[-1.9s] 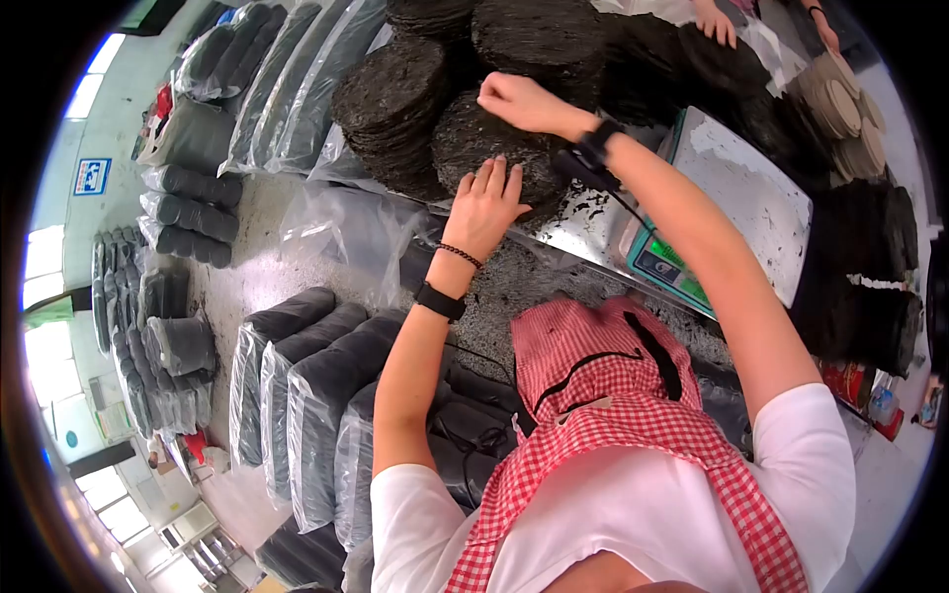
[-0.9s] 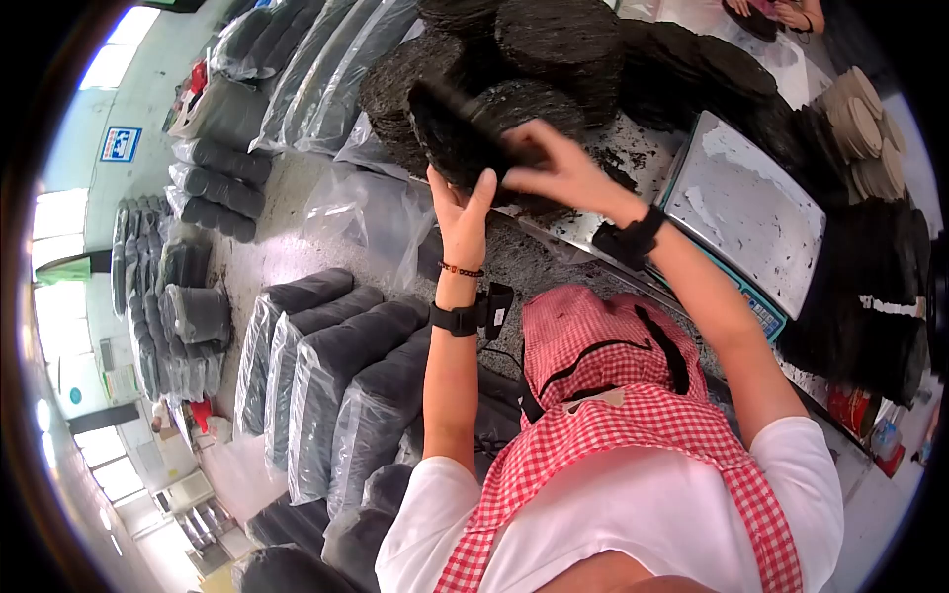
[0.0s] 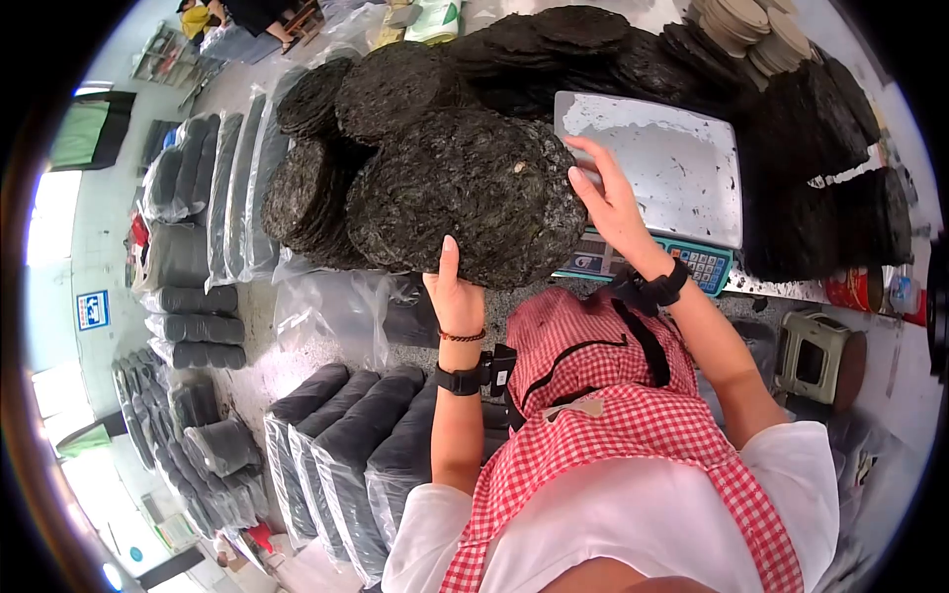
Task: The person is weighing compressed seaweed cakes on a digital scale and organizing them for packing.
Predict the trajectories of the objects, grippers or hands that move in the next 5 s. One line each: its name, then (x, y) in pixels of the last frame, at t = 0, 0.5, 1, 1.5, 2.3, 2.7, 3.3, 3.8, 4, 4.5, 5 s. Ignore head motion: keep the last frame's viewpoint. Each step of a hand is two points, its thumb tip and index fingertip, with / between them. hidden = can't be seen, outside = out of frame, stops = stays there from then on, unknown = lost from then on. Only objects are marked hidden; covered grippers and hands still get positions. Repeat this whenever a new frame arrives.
round dark seaweed cake bundle: (466, 196) (506, 196) (706, 230) (796, 245) (801, 254) (818, 242) (793, 250) (703, 263) (663, 259) (445, 203) (466, 217)
left hand: (451, 237)/(459, 230) (521, 252)/(509, 225) (722, 290)/(716, 239) (821, 275)/(822, 243) (836, 263)/(832, 255) (853, 243)/(844, 246) (810, 294)/(831, 296) (698, 275)/(686, 240) (662, 273)/(636, 237) (417, 202)/(387, 183) (408, 191)/(391, 171)
right hand: (572, 169)/(565, 140) (599, 188)/(599, 168) (796, 287)/(808, 274) (850, 302)/(859, 298) (881, 289)/(890, 292) (847, 301)/(871, 267) (862, 390)/(860, 376) (769, 290)/(763, 274) (729, 283)/(733, 254) (712, 213)/(710, 189) (504, 161)/(527, 117)

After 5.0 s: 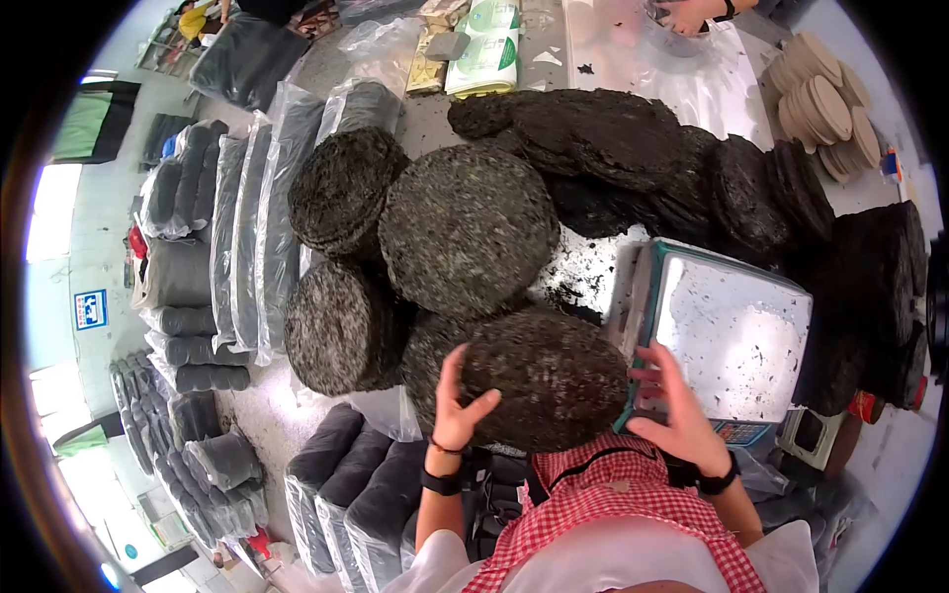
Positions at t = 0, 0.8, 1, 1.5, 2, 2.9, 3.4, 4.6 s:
round dark seaweed cake bundle: (543, 380) (553, 378) (526, 374) (514, 361) (634, 394) (726, 338) stops
round dark seaweed cake: hidden hidden hidden (906, 351) (906, 351) (906, 351) (903, 374) (771, 426)
left hand: (498, 388)/(468, 342) (509, 384)/(480, 338) (493, 383)/(459, 343) (518, 405)/(469, 369) (664, 456)/(650, 420) (744, 349)/(726, 298) (536, 492)/(510, 484) (735, 432)/(759, 411)
right hand: (631, 416)/(656, 338) (585, 381)/(615, 319) (604, 394)/(630, 329) (895, 316)/(922, 304) unknown

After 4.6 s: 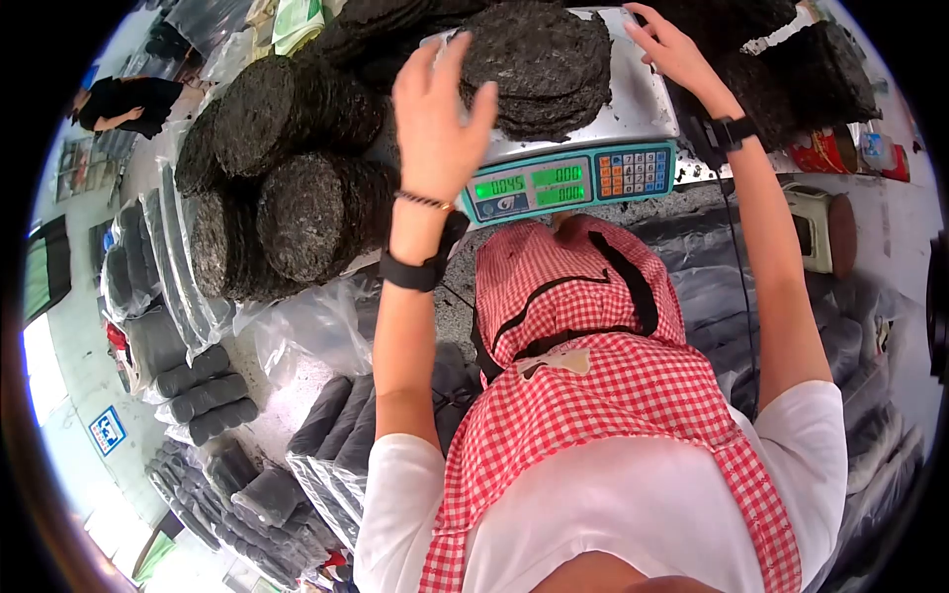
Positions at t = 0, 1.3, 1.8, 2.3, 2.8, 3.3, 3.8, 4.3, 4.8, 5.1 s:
round dark seaweed cake bundle: (531, 82) (531, 82) (531, 82) (559, 75) outside outside outside stops
round dark seaweed cake bundle: hidden hidden (303, 216) (303, 216) (303, 216) (303, 216) (280, 219) (271, 340) (298, 367) (316, 234)
round dark seaweed cake: hidden hidden hidden hidden hidden hidden hidden (295, 224) (233, 215) (346, 162)
left hand: (491, 85)/(469, 36) (396, 103)/(366, 65) (468, 109)/(451, 65) (528, 104)/(517, 71) (435, 131)/(393, 98) (353, 244)/(294, 220) (302, 259)/(278, 232) (280, 402)/(272, 380) (314, 425)/(301, 398) (310, 303)/(305, 263)
right hand: (633, 31)/(636, 11) (730, 108)/(748, 95) (684, 136)/(693, 122) (622, 106)/(639, 90) outside outside (352, 137)/(339, 112) (349, 239)/(308, 225) (284, 176)/(266, 171) (431, 104)/(414, 114)

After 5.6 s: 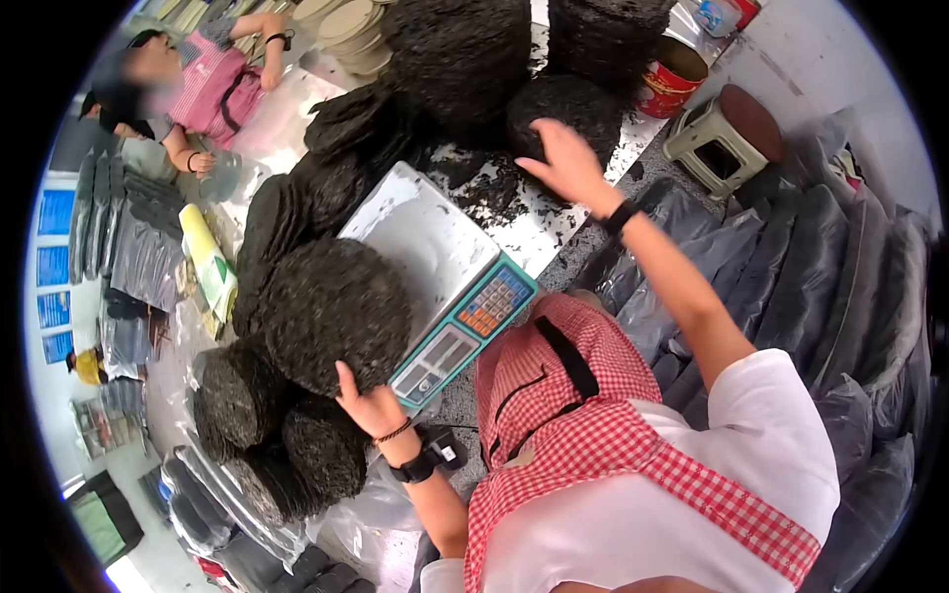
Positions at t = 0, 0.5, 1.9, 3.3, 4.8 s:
round dark seaweed cake bundle: (335, 314) (325, 310) (377, 272) stops
round dark seaweed cake: (564, 119) (598, 50) hidden hidden hidden
left hand: (338, 365)/(336, 344) (326, 352)/(324, 336) (335, 435)/(299, 435) (371, 408)/(358, 394) (347, 379)/(322, 369)
right hand: (521, 155)/(534, 119) (618, 82)/(623, 74) (559, 113)/(560, 90) (380, 186)/(342, 173) (418, 182)/(417, 176)

